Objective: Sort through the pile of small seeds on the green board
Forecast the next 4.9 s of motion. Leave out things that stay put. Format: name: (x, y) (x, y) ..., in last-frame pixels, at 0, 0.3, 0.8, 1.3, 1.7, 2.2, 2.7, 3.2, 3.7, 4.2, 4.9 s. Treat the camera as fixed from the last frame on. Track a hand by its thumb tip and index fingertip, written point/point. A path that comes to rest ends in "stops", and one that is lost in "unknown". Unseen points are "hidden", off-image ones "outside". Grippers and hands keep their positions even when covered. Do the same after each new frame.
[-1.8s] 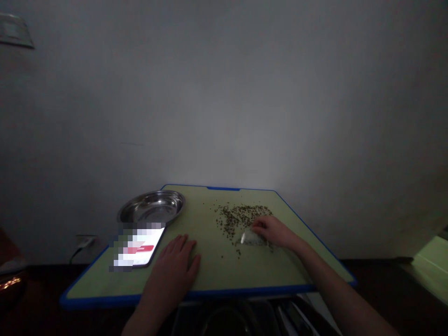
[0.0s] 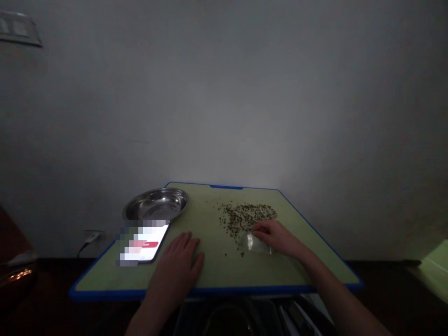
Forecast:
clear plastic protractor: (255, 244) (252, 245) (252, 242) (249, 251) (255, 236) (283, 243) (253, 227) (233, 235) (238, 238) (236, 265) (240, 274)
right hand: (255, 233)/(253, 237) (252, 234)/(250, 238) (253, 232)/(250, 236) (250, 240)/(248, 243) (259, 228)/(259, 232) (284, 236)/(286, 242) (254, 220)/(254, 224) (235, 228)/(235, 231) (239, 228)/(239, 231) (237, 253)/(236, 256) (238, 262)/(237, 266)

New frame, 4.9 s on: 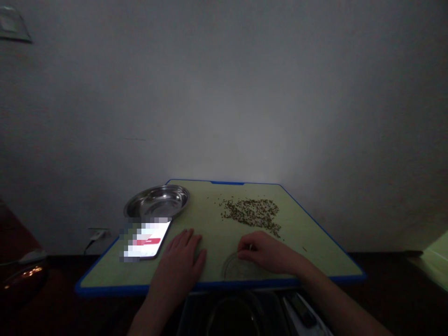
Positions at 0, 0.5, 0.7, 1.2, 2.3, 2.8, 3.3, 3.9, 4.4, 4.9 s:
clear plastic protractor: (242, 268) (248, 254) (231, 253) (233, 268) (253, 212) (253, 197) (253, 213) (277, 229) (261, 240) (248, 260)
right hand: (239, 256)/(239, 260) (253, 243)/(253, 249) (233, 243)/(232, 247) (232, 256)/(232, 261) (253, 206)/(255, 208) (260, 196)/(259, 197) (264, 216)/(263, 218) (282, 228)/(282, 230) (266, 233)/(265, 234) (253, 253)/(252, 253)

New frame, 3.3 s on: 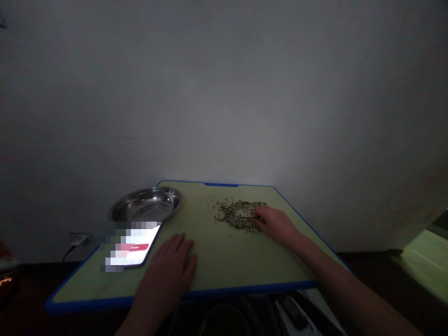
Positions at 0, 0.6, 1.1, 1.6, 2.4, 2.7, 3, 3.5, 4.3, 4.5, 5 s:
clear plastic protractor: (247, 216) (271, 232) (255, 244) (241, 265) (248, 241) (237, 231) (227, 261) (245, 247) (238, 276) (261, 245) (253, 237)
right hand: (258, 219)/(256, 221) (276, 231)/(276, 233) (260, 237)/(259, 238) (247, 258)/(245, 258) (252, 232)/(253, 235) (240, 226)/(240, 228) (230, 251)/(228, 252) (249, 243)/(250, 246) (242, 268)/(241, 269) (265, 239)/(267, 243) (256, 229)/(256, 232)

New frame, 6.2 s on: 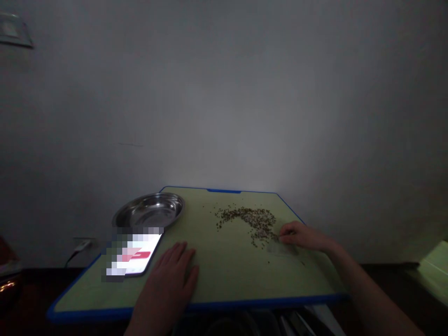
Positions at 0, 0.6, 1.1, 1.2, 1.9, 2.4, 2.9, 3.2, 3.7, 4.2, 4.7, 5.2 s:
clear plastic protractor: (279, 245) (261, 225) (255, 242) (261, 244) (269, 271) (274, 259) (267, 256) (265, 254) (268, 269) (262, 257) (262, 253) (259, 242)
right hand: (281, 240)/(283, 243) (262, 220)/(264, 224) (259, 235)/(260, 239) (263, 234)/(265, 239) (273, 262)/(278, 269) (279, 251)/(282, 258) (273, 248)/(275, 253) (271, 247)/(273, 253) (271, 260)/(275, 266) (268, 249)/(271, 254) (268, 245)/(270, 250) (265, 236)/(267, 242)

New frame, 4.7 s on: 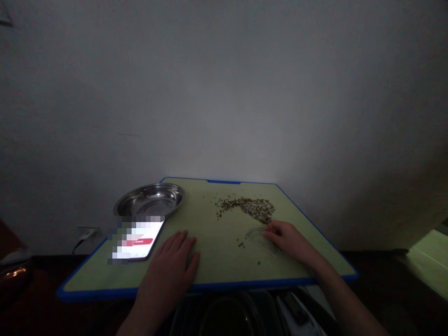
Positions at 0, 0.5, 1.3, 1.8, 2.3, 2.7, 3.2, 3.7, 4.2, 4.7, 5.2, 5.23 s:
clear plastic protractor: (260, 240) (257, 230) (261, 240) (256, 246) (255, 239) (243, 247) (256, 244) (240, 243) (236, 227) (207, 234) (267, 248) (271, 251)
left hand: (195, 252)/(195, 240) (195, 252)/(195, 240) (196, 253)/(196, 240) (196, 254)/(195, 241) (195, 254)/(195, 240) (195, 254)/(195, 241) (196, 254)/(195, 240) (196, 255)/(196, 241) (195, 254)/(195, 241) (187, 252)/(187, 231) stops
right hand: (266, 232)/(267, 237) (263, 224)/(265, 230) (265, 232)/(266, 237) (261, 238)/(263, 242) (261, 231)/(262, 235) (246, 237)/(246, 239) (260, 236)/(262, 241) (244, 236)/(245, 239) (240, 222)/(242, 223) (208, 226)/(208, 225) (269, 240)/(268, 243) (273, 243)/(272, 247)

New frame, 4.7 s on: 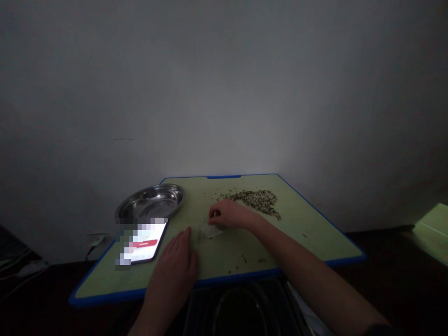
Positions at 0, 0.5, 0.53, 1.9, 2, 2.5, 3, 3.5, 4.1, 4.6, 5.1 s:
clear plastic protractor: (210, 230) (271, 238) (276, 240) (264, 241) (256, 245) (244, 261) (233, 247) (230, 262) (322, 216) (291, 225) (248, 200)
pile of small seeds: (252, 199) (252, 199) (252, 199) (252, 199) (252, 199) (252, 199) (252, 199) (252, 199) (252, 199) (252, 199) (239, 199)
left hand: (192, 249)/(191, 229) (190, 251)/(193, 229) (190, 251)/(193, 229) (191, 252)/(195, 231) (191, 252)/(195, 232) (191, 251)/(195, 232) (191, 251)/(196, 232) (191, 253)/(196, 233) (194, 251)/(197, 234) stops
right hand: (210, 222)/(211, 221) (272, 230)/(272, 232) (277, 233)/(276, 236) (264, 230)/(266, 235) (261, 236)/(263, 240) (244, 250)/(243, 253) (236, 241)/(236, 243) (231, 252)/(230, 256) (321, 208)/(323, 214) (293, 220)/(292, 219) (252, 195)/(254, 195)

